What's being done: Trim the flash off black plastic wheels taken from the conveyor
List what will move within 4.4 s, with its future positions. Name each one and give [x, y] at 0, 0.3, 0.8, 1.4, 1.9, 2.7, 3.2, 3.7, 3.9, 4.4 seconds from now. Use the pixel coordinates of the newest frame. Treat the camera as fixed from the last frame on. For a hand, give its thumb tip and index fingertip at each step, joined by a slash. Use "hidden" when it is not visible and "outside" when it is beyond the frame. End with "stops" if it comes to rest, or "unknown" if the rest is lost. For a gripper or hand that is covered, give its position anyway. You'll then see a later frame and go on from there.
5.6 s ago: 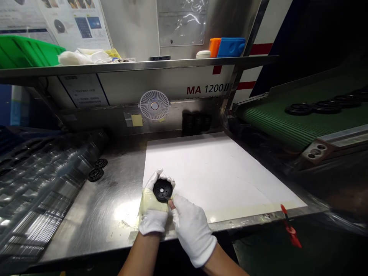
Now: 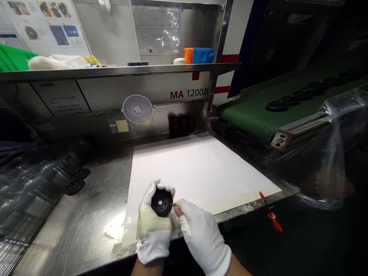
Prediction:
black plastic wheel: [162, 202] [161, 201] [160, 204] [161, 203] [160, 204] [160, 204] [161, 203] [162, 205] [163, 208] [161, 211]
small trimming knife: [177, 205] [171, 214] [173, 210] [173, 210] [175, 206] [167, 216] [168, 216] [170, 215] [176, 211] [176, 213]
left hand: [159, 185]/[159, 183] [157, 186]/[155, 180] [156, 185]/[157, 182] [158, 186]/[158, 181] [168, 198]/[157, 181] [156, 187]/[155, 182] [158, 190]/[155, 180] [157, 190]/[157, 183] [159, 193]/[161, 182] [156, 194]/[159, 183]
right hand: [178, 208]/[179, 220] [175, 214]/[175, 223] [174, 213]/[175, 222] [176, 213]/[174, 220] [177, 209]/[176, 214] [171, 218]/[171, 227] [172, 218]/[171, 226] [174, 219]/[173, 226] [179, 216]/[176, 221] [179, 219]/[176, 225]

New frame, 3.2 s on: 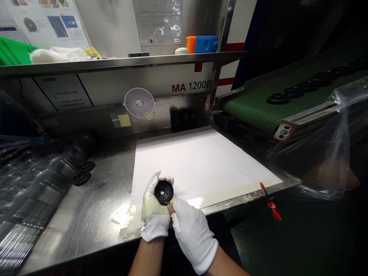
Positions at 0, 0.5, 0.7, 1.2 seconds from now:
black plastic wheel: [164, 192] [165, 194] [165, 196] [164, 199]
small trimming knife: [170, 204] [172, 204] [178, 199] [178, 201]

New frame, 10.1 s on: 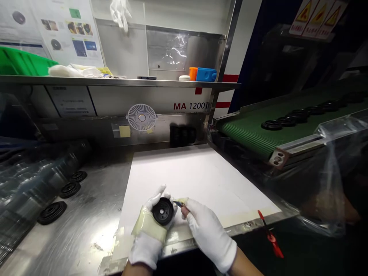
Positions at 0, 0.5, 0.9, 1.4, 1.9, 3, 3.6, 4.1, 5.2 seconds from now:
black plastic wheel: [163, 211] [163, 213] [161, 209] [160, 208] hidden [156, 211] [158, 210] [157, 211] [157, 217]
small trimming knife: [180, 204] [175, 210] [168, 223] [169, 218] [170, 215] [165, 221] [164, 221] [163, 224] [167, 223]
left hand: [163, 195]/[163, 186] [177, 217]/[163, 192] [168, 211]/[156, 192] [162, 201]/[153, 188] unknown
right hand: [184, 205]/[181, 211] [178, 212]/[178, 219] [172, 220]/[172, 228] [171, 219]/[170, 227] [171, 218]/[170, 223] [168, 225]/[166, 232] [168, 224]/[165, 233] [167, 226]/[164, 234] [170, 228]/[167, 231]

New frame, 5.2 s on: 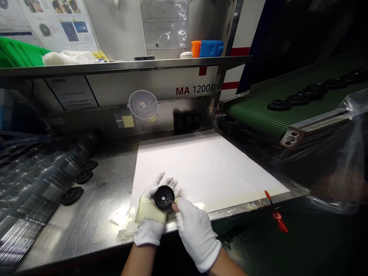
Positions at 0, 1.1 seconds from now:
black plastic wheel: [164, 198] [172, 224]
small trimming knife: [174, 202] [186, 204]
left hand: [161, 185]/[162, 174] [171, 196]/[191, 208]
right hand: [177, 206]/[174, 210] [188, 204]/[187, 211]

